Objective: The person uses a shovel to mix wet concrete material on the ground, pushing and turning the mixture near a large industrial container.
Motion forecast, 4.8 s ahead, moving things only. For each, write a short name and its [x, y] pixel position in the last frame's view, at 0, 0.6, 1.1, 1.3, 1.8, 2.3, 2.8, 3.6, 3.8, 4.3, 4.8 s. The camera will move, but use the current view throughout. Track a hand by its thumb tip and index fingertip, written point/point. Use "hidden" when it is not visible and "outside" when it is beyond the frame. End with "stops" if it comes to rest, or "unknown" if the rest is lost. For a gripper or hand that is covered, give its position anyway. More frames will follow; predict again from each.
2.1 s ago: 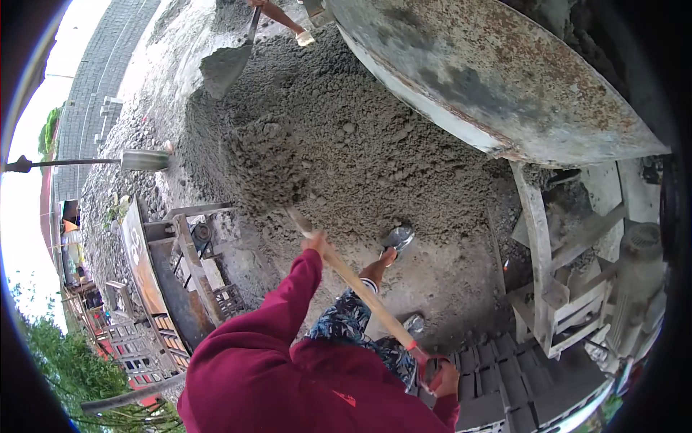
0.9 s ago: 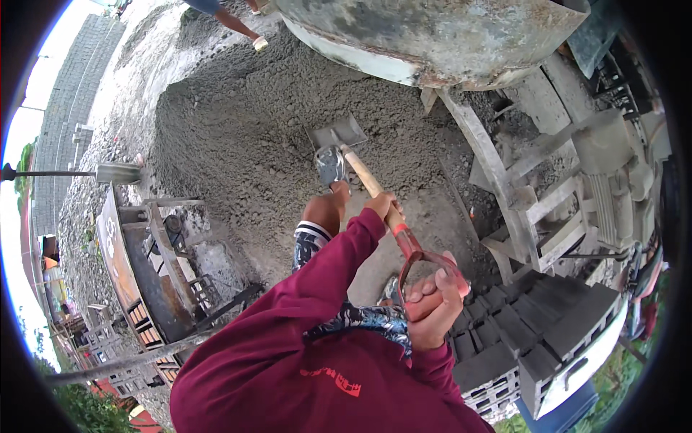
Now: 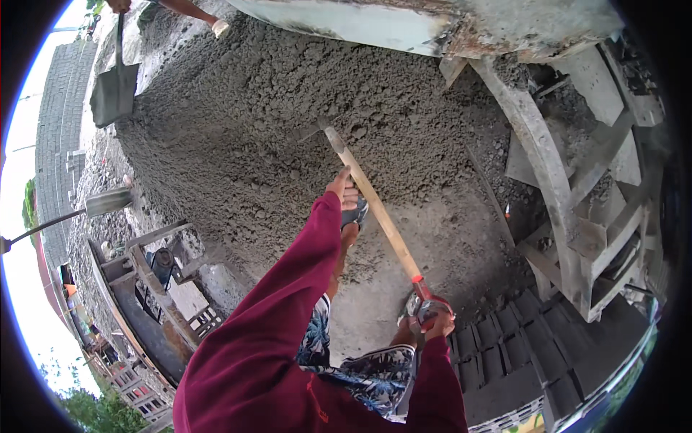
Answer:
wooden shovel with red D-grip: [365, 189] [350, 246] [200, 239] [237, 287] [417, 364] [395, 243] [400, 226] [360, 250] [289, 250] [217, 269] [445, 371]
left hand: [349, 167]/[351, 184] [345, 215]/[347, 219] [171, 204]/[167, 213] [195, 232]/[198, 233] [420, 311]/[419, 311] [428, 223]/[429, 230] [380, 223]/[383, 237] [362, 221]/[361, 228] [273, 214]/[277, 219] [177, 225]/[174, 231] [447, 321]/[445, 319]
right hand: [432, 312]/[433, 308] [466, 391]/[464, 389] [369, 314]/[354, 321] [433, 365]/[419, 371] outside [482, 397]/[501, 355] [475, 341]/[480, 332] [466, 413]/[463, 405] [456, 382]/[450, 379] [428, 327]/[404, 328] outside

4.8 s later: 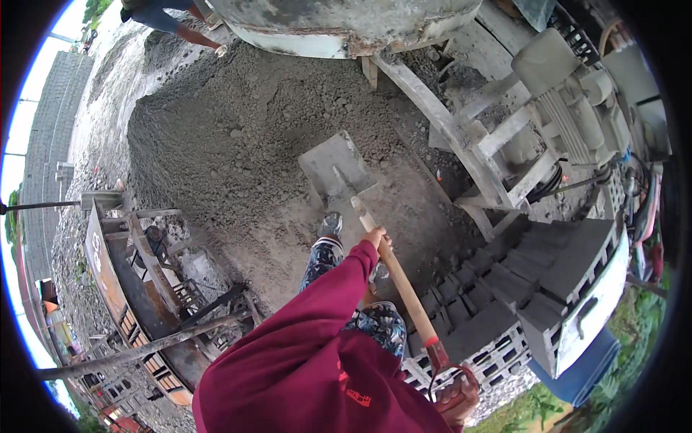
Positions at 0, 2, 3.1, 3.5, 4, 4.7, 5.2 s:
wooden shovel with red D-grip: [384, 251] [290, 184] [335, 188] [291, 95] [297, 120] [327, 140] [270, 189]
left hand: [386, 230]/[385, 231] [281, 169]/[282, 171] [337, 173]/[339, 177] [320, 110]/[321, 115] [314, 135]/[312, 146] [317, 122]/[317, 125] [259, 172]/[259, 174]
right hand: [470, 383]/[466, 365] [419, 251]/[413, 253] [442, 283]/[437, 268] [333, 124]/[343, 109] [328, 190]/[338, 176] [426, 211]/[426, 210] [413, 237]/[409, 241]

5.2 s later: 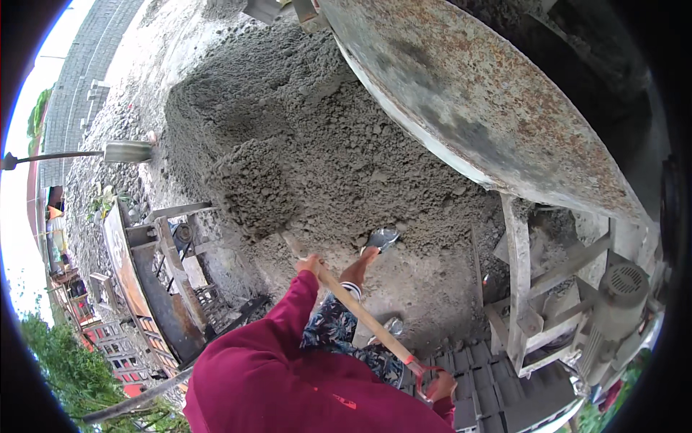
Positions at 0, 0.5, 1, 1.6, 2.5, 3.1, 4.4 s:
wooden shovel with red D-grip: [330, 281] [346, 323] [435, 369] [427, 283] [425, 243] [364, 289] [432, 337]
left hand: [321, 253]/[320, 254] [317, 282]/[317, 280] [438, 328]/[436, 327] [449, 270]/[447, 275] [431, 213]/[428, 218] [359, 258]/[358, 260] [439, 319]/[437, 319]
right hand: [439, 370]/[434, 371] [452, 387]/[448, 386] outside [453, 379]/[467, 356] [447, 362]/[448, 362] [439, 392]/[437, 388] [446, 419]/[442, 419]

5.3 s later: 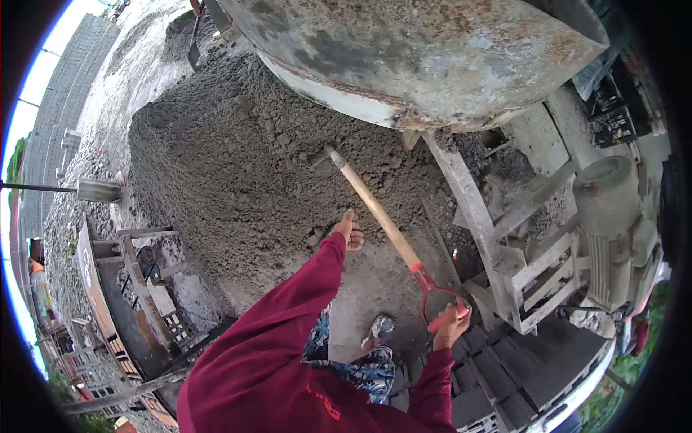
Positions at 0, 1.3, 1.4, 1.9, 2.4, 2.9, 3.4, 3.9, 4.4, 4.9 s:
wooden shovel with red D-grip: [370, 201] [220, 194] [218, 206] [396, 366] [384, 300] [376, 256] [367, 242] [361, 270] [272, 246] [308, 331]
left hand: [353, 208]/[359, 226] [216, 143]/[217, 150] [211, 150]/[213, 157] [402, 333]/[400, 334] [404, 283]/[402, 286] [369, 253]/[373, 263] [364, 211]/[364, 220] [360, 248]/[359, 251] [238, 219]/[237, 222] [264, 293]/[257, 296]
right hand: [452, 307]/[457, 301] [308, 322]/[315, 318] [316, 336]/[319, 333] outside [467, 415]/[460, 416] [419, 342]/[421, 338] [420, 348]/[421, 347] [448, 387]/[445, 386] [399, 317]/[394, 321] [493, 364]/[468, 360]

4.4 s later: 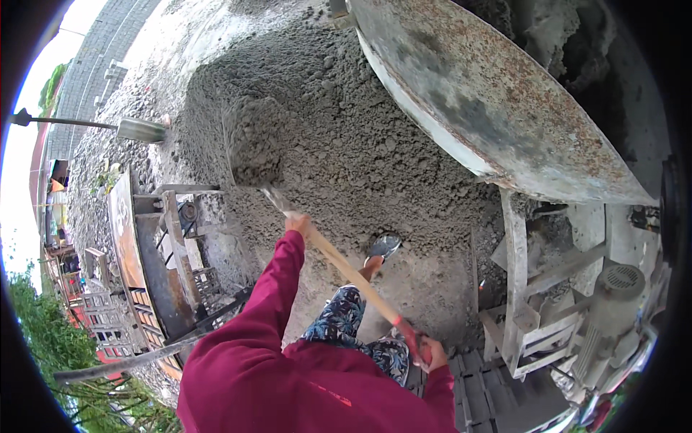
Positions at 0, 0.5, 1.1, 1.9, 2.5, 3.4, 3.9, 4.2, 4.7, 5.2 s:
wooden shovel with red D-grip: [328, 250] [348, 334] [337, 361] [338, 366] [334, 377] [316, 340] [332, 353] [349, 345] [356, 349] [367, 344]
left hand: [296, 215]/[293, 217] [312, 292]/[301, 291] [353, 333]/[354, 333] [355, 339]/[358, 339] [318, 337]/[321, 336] [333, 327]/[334, 330] [347, 340]/[348, 344] [357, 329]/[359, 333] [357, 328]/[358, 334] [376, 334]/[369, 332]
right hand: [425, 334]/[419, 336] [484, 388]/[466, 380] [380, 404]/[387, 397] [388, 403]/[394, 397] outside/[406, 423] [378, 416]/[386, 407] [393, 429]/[400, 420] [404, 418]/[410, 409] [406, 416]/[411, 408] [419, 429]/[421, 422]

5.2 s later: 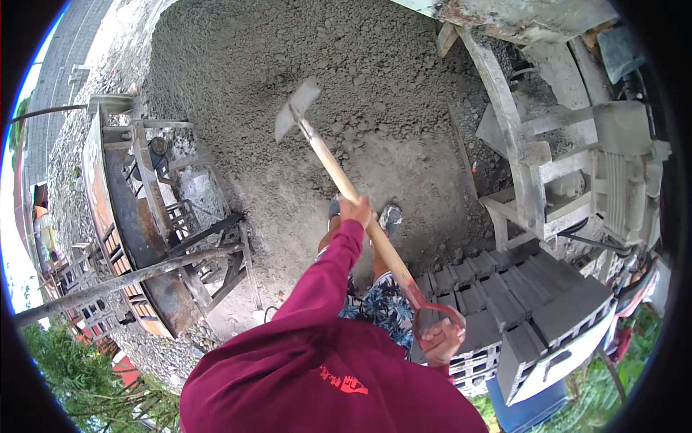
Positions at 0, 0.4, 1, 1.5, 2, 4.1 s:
wooden shovel with red D-grip: [354, 199] [359, 217] [325, 218] [351, 226] [372, 244] [419, 192]
left hand: [364, 197]/[356, 198] [369, 219]/[361, 218] [335, 213]/[335, 217] [358, 224]/[356, 226] [379, 240]/[376, 243] [415, 191]/[404, 182]
right hand: [448, 321]/[448, 311] [443, 344]/[440, 335] [422, 325]/[420, 319] [432, 329]/[435, 322] [440, 345]/[438, 344] [433, 333]/[424, 335]

